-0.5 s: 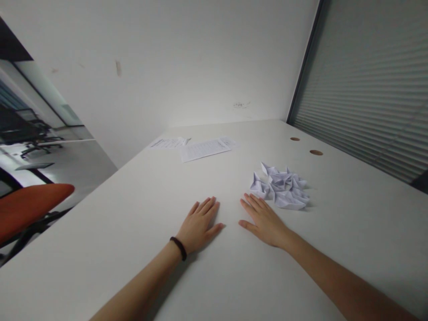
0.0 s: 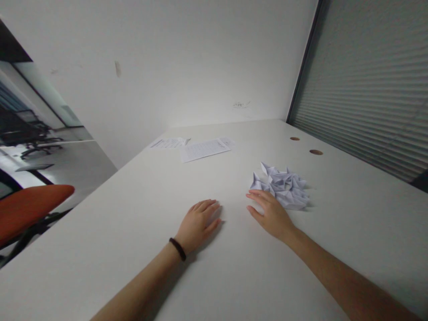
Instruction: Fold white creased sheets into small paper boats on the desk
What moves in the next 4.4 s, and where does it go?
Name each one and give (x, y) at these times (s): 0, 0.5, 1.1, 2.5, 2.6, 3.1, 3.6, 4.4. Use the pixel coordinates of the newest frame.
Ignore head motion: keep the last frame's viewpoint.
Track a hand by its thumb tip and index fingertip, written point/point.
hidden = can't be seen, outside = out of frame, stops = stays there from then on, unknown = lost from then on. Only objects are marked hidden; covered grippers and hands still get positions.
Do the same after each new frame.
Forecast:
white creased paper sheet (paper boat): (259, 185) (256, 189) (234, 220) (235, 223) stops
left hand: (219, 219)/(222, 206) (219, 218)/(222, 214) (225, 224)/(228, 216) (234, 233)/(234, 212) (235, 234)/(234, 212) (230, 227)/(235, 210) (226, 225)/(230, 203) (230, 228)/(236, 219)
right hand: (250, 206)/(246, 196) (263, 197)/(260, 196) (244, 220)/(241, 211) (239, 221)/(233, 210) (241, 221)/(232, 219) (238, 240)/(233, 229) (239, 226)/(239, 226) (239, 224)/(237, 219)

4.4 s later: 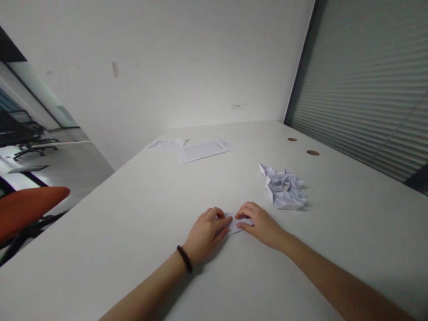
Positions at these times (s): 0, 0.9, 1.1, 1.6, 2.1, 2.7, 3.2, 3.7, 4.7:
white creased paper sheet (paper boat): (233, 225) (236, 227) (237, 227) (229, 214) (237, 216) (237, 224) (237, 223) (236, 222) (234, 213)
left hand: (228, 229)/(234, 220) (230, 235)/(230, 236) (239, 252)/(237, 227) (225, 219)/(225, 222) (228, 222)/(230, 217) (225, 228)/(233, 226) (233, 243)/(231, 229) (237, 239)/(232, 214) (215, 218)/(224, 215)
right hand: (237, 225)/(235, 220) (250, 233)/(241, 237) (248, 237)/(237, 231) (238, 220)/(238, 196) (242, 219)/(236, 199) (243, 228)/(239, 227) (242, 234)/(234, 210) (245, 221)/(234, 204) (252, 217)/(240, 216)

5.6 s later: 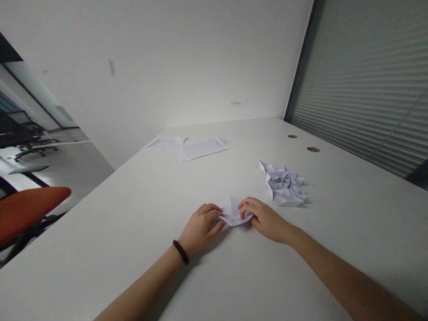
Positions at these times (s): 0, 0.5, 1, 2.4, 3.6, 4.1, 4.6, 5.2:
white creased paper sheet (paper boat): (233, 212) (233, 217) (222, 206) (239, 230) (237, 222) (231, 220) (230, 207) (232, 208)
left hand: (222, 220)/(226, 217) (232, 236)/(229, 210) (220, 209)/(221, 212) (227, 229)/(232, 210) (224, 233)/(236, 214) (219, 221)/(228, 214) (217, 217)/(226, 201) (213, 219)/(226, 201)
right hand: (256, 218)/(242, 221) (251, 220)/(236, 213) (240, 210)/(244, 188) (241, 216)/(237, 200) (256, 229)/(239, 234) (239, 220)/(227, 217) (228, 236)/(221, 227) (226, 232)/(229, 222)

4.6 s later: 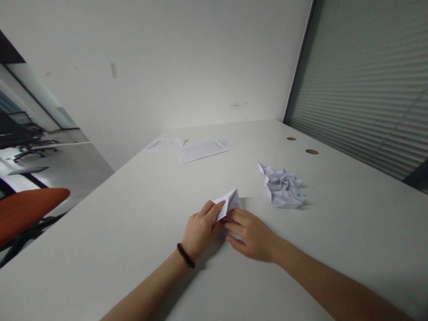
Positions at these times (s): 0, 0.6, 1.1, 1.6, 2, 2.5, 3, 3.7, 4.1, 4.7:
left hand: (217, 218)/(225, 203) (212, 221)/(225, 203) (226, 222)/(224, 200) (219, 214)/(223, 203) (224, 219)/(232, 203) (224, 224)/(230, 197) (213, 222)/(228, 200) (222, 226)/(227, 221) (215, 225)/(224, 212) (214, 232)/(227, 220)
right hand: (227, 238)/(220, 229) (225, 234)/(228, 224) (224, 241)/(222, 227) (222, 245)/(220, 227) (223, 245)/(219, 218) (224, 244)/(216, 217) (226, 236)/(227, 223) (241, 227)/(235, 208) (248, 219)/(241, 213) (243, 220)/(242, 220)

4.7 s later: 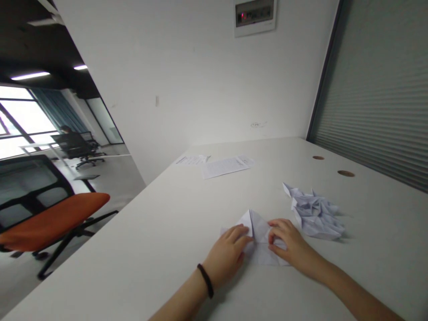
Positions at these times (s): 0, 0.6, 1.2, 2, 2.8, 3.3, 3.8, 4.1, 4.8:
white creased paper sheet (paper boat): (257, 238) (255, 246) (253, 230) (258, 236) (259, 239) (246, 228) (267, 271) stops
left hand: (241, 254)/(255, 243) (258, 271)/(254, 227) (228, 219)/(227, 208) (237, 237)/(241, 223) (258, 265)/(252, 226) (245, 231)/(250, 227) (249, 256)/(252, 235) (257, 274)/(254, 236) (248, 257)/(257, 241)
right hand: (271, 246)/(270, 245) (265, 232)/(257, 224) (271, 235)/(262, 222) (277, 238)/(271, 231) (275, 224)/(265, 218) (269, 235)/(265, 213) (288, 243)/(264, 229) (275, 237)/(260, 227) (267, 246)/(259, 228)

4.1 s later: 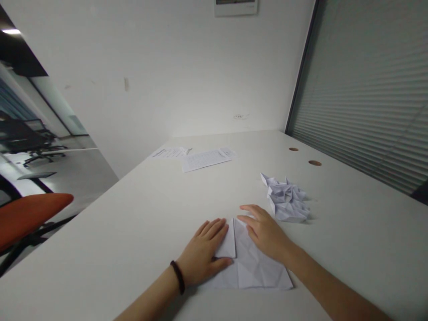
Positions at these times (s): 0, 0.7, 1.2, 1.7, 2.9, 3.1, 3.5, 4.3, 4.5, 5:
white creased paper sheet (paper boat): (242, 257) (242, 256) (243, 256) (245, 256) (224, 260) (226, 261) (187, 234) (160, 233) (160, 232) (163, 231)
white paper boat: hidden hidden hidden hidden hidden hidden hidden (285, 206) (283, 208) (247, 235)
left hand: (231, 262)/(230, 226) (223, 248)/(232, 231) (217, 300)/(227, 233) (216, 278)/(232, 251) (227, 252)/(225, 220) (230, 252)/(230, 224) (190, 251)/(195, 223) (209, 220)/(206, 203) (206, 222)/(205, 207) (228, 242)/(230, 228)
right hand: (250, 225)/(236, 217) (242, 235)/(235, 218) (244, 233)/(238, 217) (247, 226)/(242, 215) (237, 242)/(234, 217) (236, 237)/(234, 214) (246, 226)/(241, 209) (277, 204)/(277, 202) (285, 207)/(285, 207) (255, 227)/(250, 215)

